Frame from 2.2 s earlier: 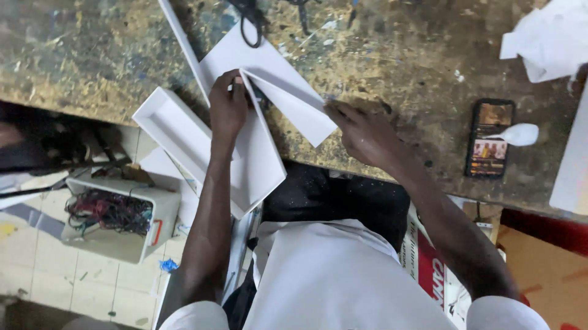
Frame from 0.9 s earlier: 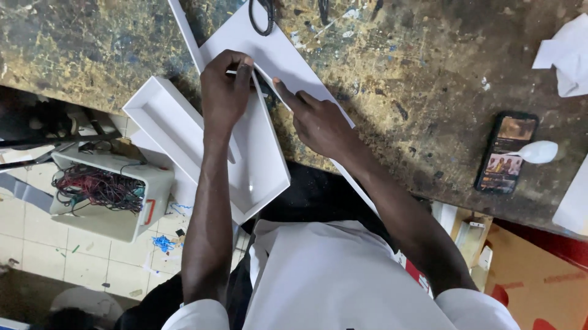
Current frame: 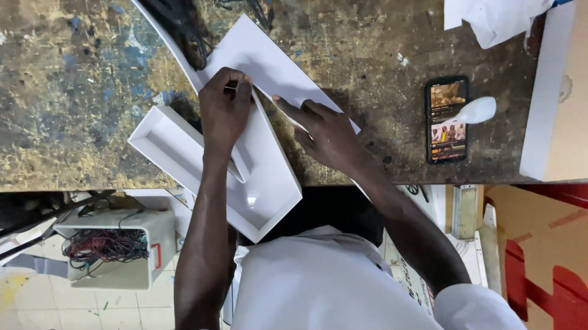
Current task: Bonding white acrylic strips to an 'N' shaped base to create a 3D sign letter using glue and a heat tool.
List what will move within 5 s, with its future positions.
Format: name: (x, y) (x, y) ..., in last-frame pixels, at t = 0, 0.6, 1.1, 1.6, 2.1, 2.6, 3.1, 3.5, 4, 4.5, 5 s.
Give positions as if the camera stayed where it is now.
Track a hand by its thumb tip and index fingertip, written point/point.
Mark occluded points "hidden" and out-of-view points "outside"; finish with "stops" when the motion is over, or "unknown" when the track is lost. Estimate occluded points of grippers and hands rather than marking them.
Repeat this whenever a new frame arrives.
long white acrylic strip: (296, 124) (289, 116) (291, 118) (298, 125) (303, 131) (304, 133) (302, 134) (298, 130) stops
right hand: (298, 128)/(277, 97) (292, 123)/(282, 104) (292, 124)/(283, 109) (298, 137)/(287, 95) (322, 145)/(299, 118) (319, 149)/(298, 119) (319, 148)/(299, 120) (316, 152)/(296, 121) stops

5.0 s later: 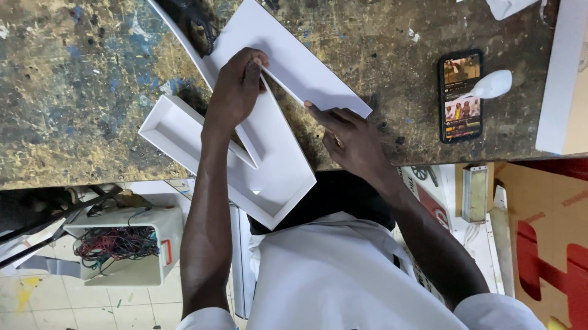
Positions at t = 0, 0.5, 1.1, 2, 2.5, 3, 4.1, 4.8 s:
small white glue bottle: (492, 84) (492, 84) (506, 79) (436, 59) (325, 32) (297, 28) (276, 8) (293, 26)
long white acrylic strip: (307, 108) (307, 108) (329, 128) (337, 129) (333, 117) (328, 101) (317, 93) (309, 98)
left hand: (255, 58)/(268, 66) (277, 73)/(270, 62) (279, 72)/(266, 63) (278, 71)/(267, 64) (279, 65)/(251, 52) (275, 64)/(250, 50) (271, 67)/(242, 57) (271, 68)/(247, 50)
right hand: (328, 133)/(309, 103) (328, 133)/(309, 102) (469, 104)/(464, 83) (434, 75)/(439, 45) (319, 43)/(319, 23) (300, 38)/(290, 18) (272, 21)/(267, 5) (291, 42)/(287, 21)

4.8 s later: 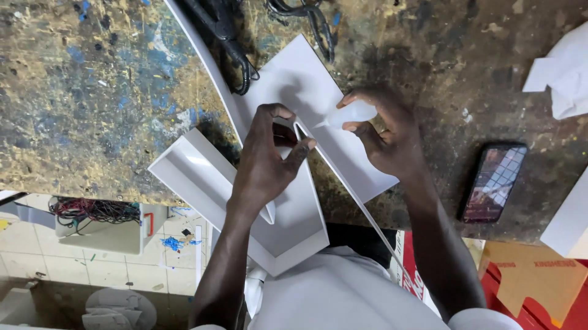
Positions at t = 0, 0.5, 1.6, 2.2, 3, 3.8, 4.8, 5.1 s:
small white glue bottle: (353, 113) (384, 140) (417, 134) stops
long white acrylic strip: (349, 187) (357, 203) (357, 218) (357, 209) (353, 213) (353, 210) (359, 211) (361, 209)
left hand: (313, 141)/(290, 114) (312, 143)/(292, 120) (314, 152)/(297, 148) (317, 159)/(298, 150) (318, 165)/(297, 151) (315, 153)/(299, 150) (339, 191)/(340, 187) (330, 184)/(340, 183)
right hand: (343, 122)/(346, 101) (381, 147)/(386, 128) (401, 201)/(398, 187) (365, 215)/(360, 193) (365, 219)/(357, 203) (363, 221)/(359, 200) (358, 231)/(366, 205) (364, 222)/(368, 215)

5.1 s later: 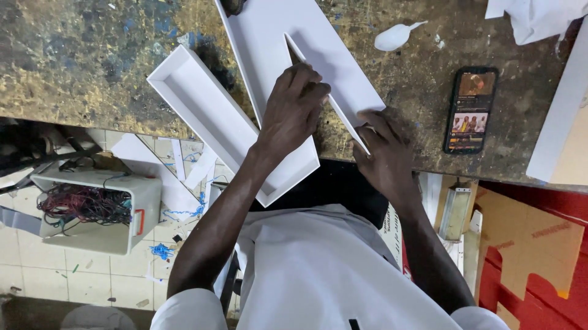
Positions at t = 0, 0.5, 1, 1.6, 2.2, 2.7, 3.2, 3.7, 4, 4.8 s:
small white glue bottle: (393, 37) (393, 37) (393, 37) (393, 37) (393, 37) (393, 37) (413, 29) (393, 127) (396, 134) (391, 132)
long white acrylic strip: (347, 123) (347, 122) (348, 123) (349, 124) (349, 124) (353, 127) (360, 124) stops
left hand: (318, 100)/(327, 94) (317, 99)/(328, 94) (332, 99)/(326, 86) (347, 107)/(324, 88) (346, 106)/(324, 88) (347, 108)/(325, 89) (350, 106)/(329, 86) (346, 108)/(327, 89) stops
right hand: (352, 139)/(355, 131) (355, 135)/(354, 129) (356, 140)/(354, 128) (357, 139)/(353, 127) (356, 140)/(353, 129) (397, 92)/(410, 65) (407, 42)/(412, 11) (407, 130)/(393, 121) (411, 136)/(395, 128) (402, 138)/(390, 125)

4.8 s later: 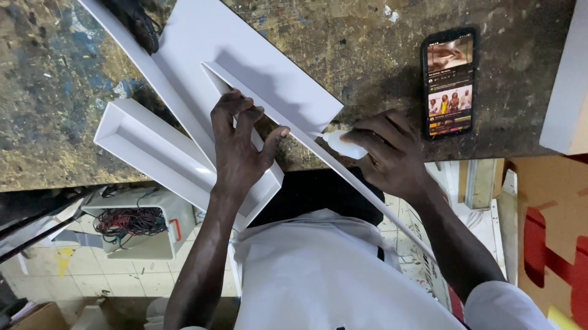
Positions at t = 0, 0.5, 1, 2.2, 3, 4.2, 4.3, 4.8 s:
small white glue bottle: (345, 144) (336, 138) (324, 132) (290, 101) (284, 95) (314, 112) (323, 118) (357, 75)
right hand: (359, 148)/(341, 138) (343, 147)/(331, 132) (338, 132)/(317, 125) (306, 104)/(285, 99) (298, 91)/(278, 89) (332, 113)/(308, 107) (340, 117)/(319, 113) (345, 86)/(352, 60)

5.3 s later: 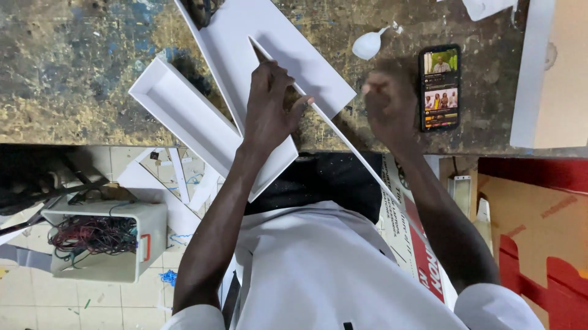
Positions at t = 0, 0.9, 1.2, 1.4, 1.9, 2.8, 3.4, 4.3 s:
left hand: (313, 98)/(293, 80) (313, 99)/(291, 84) (313, 98)/(292, 84) (312, 99)/(292, 84) (312, 99)/(291, 84) (313, 98)/(291, 85) (318, 135)/(309, 98) (288, 79)/(286, 63)
right hand: (365, 88)/(370, 78) (338, 135)/(333, 123) (337, 135)/(333, 124) (336, 134)/(333, 125) (332, 124)/(333, 120) (325, 119)/(326, 119) stops

